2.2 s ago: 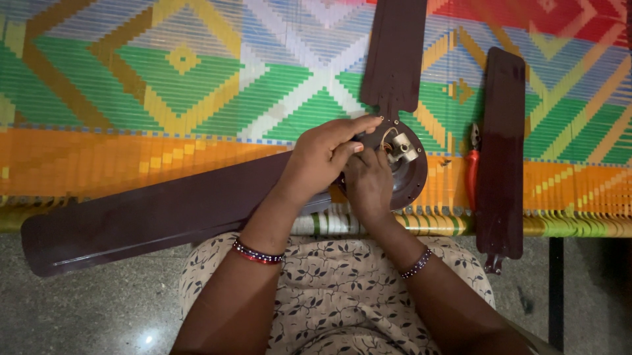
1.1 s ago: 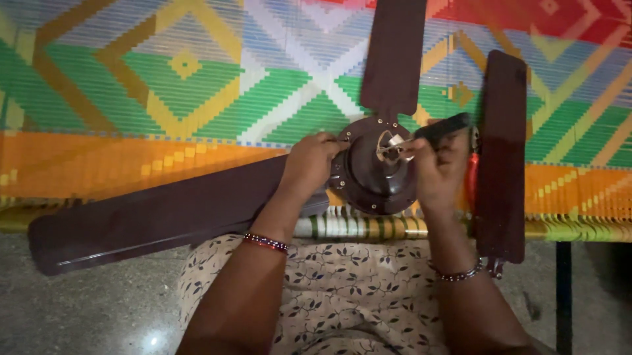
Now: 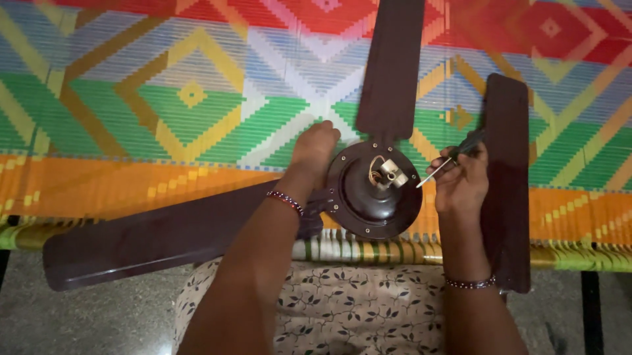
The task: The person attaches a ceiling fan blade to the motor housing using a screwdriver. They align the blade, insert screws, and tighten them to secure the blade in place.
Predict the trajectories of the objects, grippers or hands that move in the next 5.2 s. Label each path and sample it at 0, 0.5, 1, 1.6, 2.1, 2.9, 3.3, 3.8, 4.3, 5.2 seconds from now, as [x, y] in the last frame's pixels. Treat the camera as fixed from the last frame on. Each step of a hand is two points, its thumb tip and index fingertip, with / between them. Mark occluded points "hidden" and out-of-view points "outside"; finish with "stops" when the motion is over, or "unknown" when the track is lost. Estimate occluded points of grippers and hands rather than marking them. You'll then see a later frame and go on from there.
black-handled screwdriver: [457, 154] [425, 161] [341, 194] [349, 191] [353, 188] [339, 191] [334, 186] [330, 186] [329, 185] [391, 176]
brown fan blade: [180, 233] [180, 233] [180, 233] [161, 235] [160, 238] [160, 241] [166, 236] [166, 236] [164, 235] [162, 240]
left hand: [322, 157]/[334, 140] [324, 144]/[330, 134] [324, 187]/[326, 183] [326, 209]/[324, 173] [322, 216]/[319, 171] [323, 213]/[322, 170] [329, 207]/[327, 165] [329, 209]/[327, 163] [326, 213]/[327, 162] [324, 186]/[333, 177]
right hand: [465, 154]/[470, 136] [405, 160]/[411, 157] [328, 196]/[339, 190] [340, 193]/[348, 185] [343, 190]/[352, 185] [341, 194]/[343, 182] [340, 192]/[340, 180] [339, 194]/[338, 182] [335, 191]/[337, 182] [377, 177]/[378, 165]

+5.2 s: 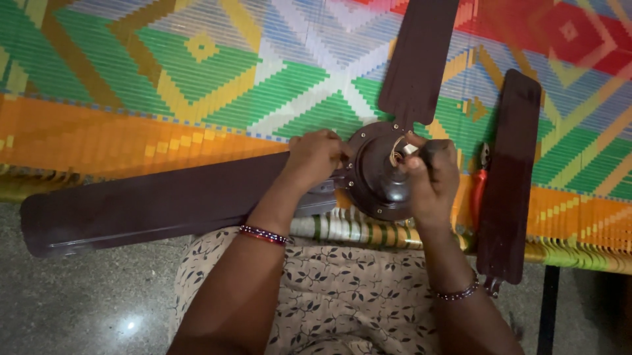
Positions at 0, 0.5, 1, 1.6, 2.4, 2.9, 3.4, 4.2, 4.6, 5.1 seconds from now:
black-handled screwdriver: [425, 158] [405, 158] [398, 154] [388, 161] [378, 164] [376, 162] [381, 159] [399, 154] [462, 149] [475, 149]
left hand: [341, 164]/[351, 156] [347, 171]/[351, 166] [346, 171]/[351, 165] [346, 172]/[351, 165] [346, 169]/[350, 162] [347, 170]/[350, 162] [347, 152]/[361, 143] [341, 155]/[349, 148] [347, 154]/[357, 150] [350, 157]/[353, 153]
right hand: [412, 157]/[409, 146] [395, 162]/[412, 135] [390, 161]/[421, 126] [375, 166]/[404, 135] [359, 166]/[384, 142] [369, 165]/[379, 137] [364, 161]/[383, 140] [403, 146]/[419, 127] [492, 142]/[497, 130] [499, 141]/[493, 133]

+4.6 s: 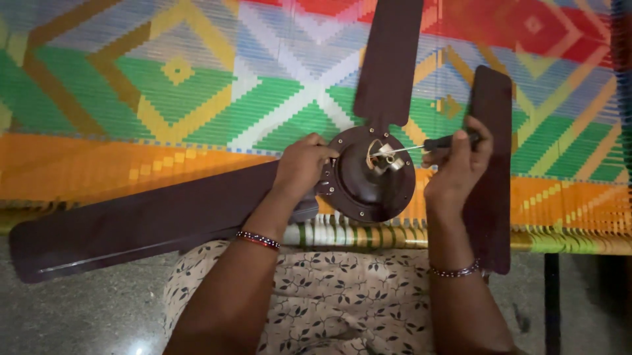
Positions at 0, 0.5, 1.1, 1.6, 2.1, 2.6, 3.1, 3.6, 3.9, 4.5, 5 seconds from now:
black-handled screwdriver: [434, 144] [452, 142] [430, 161] [416, 157] hidden hidden hidden hidden hidden hidden hidden
left hand: [327, 158]/[336, 153] [330, 160]/[332, 156] [322, 156]/[320, 156] [320, 154]/[317, 155] [319, 150]/[320, 149] [318, 146]/[319, 143] [321, 148]/[318, 146] [319, 147]/[320, 145] [319, 148]/[318, 145] [318, 154]/[316, 150] [316, 153]/[318, 153]
right hand: [461, 134]/[466, 122] [473, 133]/[468, 126] [451, 140]/[447, 130] [402, 151]/[412, 148] [406, 168]/[406, 170] [405, 158]/[407, 160] [405, 165]/[407, 166] [407, 159]/[404, 160] [408, 164]/[403, 166] [404, 166]/[400, 169] [403, 165]/[406, 163]

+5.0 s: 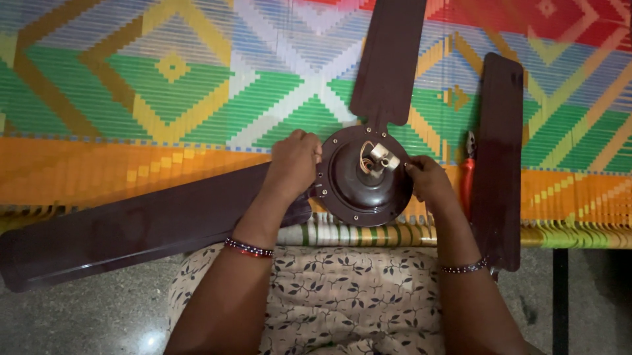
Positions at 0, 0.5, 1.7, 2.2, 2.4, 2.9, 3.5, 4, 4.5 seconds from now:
black-handled screwdriver: hidden hidden [396, 162] [396, 163] [393, 168] [371, 174] [381, 157] [365, 162] [365, 162]
left hand: [316, 154]/[317, 154] [316, 167]/[319, 167] [316, 171]/[319, 172] [316, 173]/[320, 176] [316, 173]/[322, 175] [311, 168]/[325, 166] [313, 172]/[320, 165] [323, 186]/[327, 172] [324, 185]/[327, 173]
right hand: [407, 165]/[410, 162] [418, 153]/[417, 146] [381, 152]/[380, 145] [381, 152]/[379, 144] [378, 154]/[374, 147] [359, 187]/[363, 144] [379, 161]/[394, 145] [365, 167]/[377, 146] [363, 166]/[376, 147]

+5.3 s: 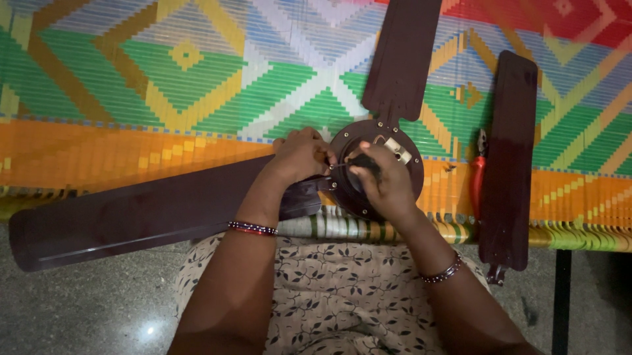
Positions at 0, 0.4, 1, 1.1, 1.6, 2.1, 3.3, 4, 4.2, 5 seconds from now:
black-handled screwdriver: [359, 162] [360, 163] [348, 164] [348, 162] [351, 156] [358, 154] [344, 146] [349, 144] [342, 139] [331, 128]
left hand: [330, 177]/[332, 165] [330, 176]/[333, 166] [330, 172]/[329, 161] [328, 174]/[330, 165] [327, 171]/[329, 164] [320, 153]/[330, 154] [342, 154]/[347, 143] [344, 154]/[347, 141] [338, 145]/[352, 136] [345, 132]/[348, 115]
right hand: [352, 169]/[360, 144] [344, 165]/[359, 148] [332, 173]/[343, 141] [339, 167]/[344, 148] [333, 160]/[352, 128] [353, 155]/[356, 143] [347, 150]/[349, 130] [358, 154]/[372, 135] [445, 117]/[436, 117] [403, 144]/[405, 141]

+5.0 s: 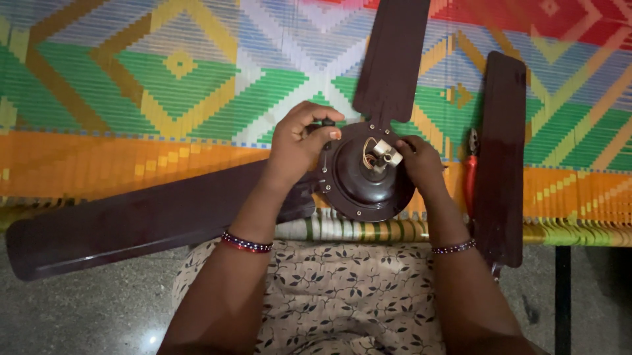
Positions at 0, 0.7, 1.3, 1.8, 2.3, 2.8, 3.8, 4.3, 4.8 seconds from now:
black-handled screwdriver: [325, 128] [330, 134] [337, 136] [341, 141] [341, 147] [343, 139] [345, 147] [341, 137] [341, 133]
left hand: [339, 132]/[341, 115] [331, 120]/[336, 131] [336, 122]/[347, 129] [343, 126]/[352, 143] [338, 114]/[345, 155] [350, 126]/[352, 139] [347, 123]/[347, 152] [352, 128]/[351, 135] [351, 128]/[348, 128]
right hand: [399, 143]/[401, 140] [402, 140]/[400, 138] [403, 131]/[397, 129] stops

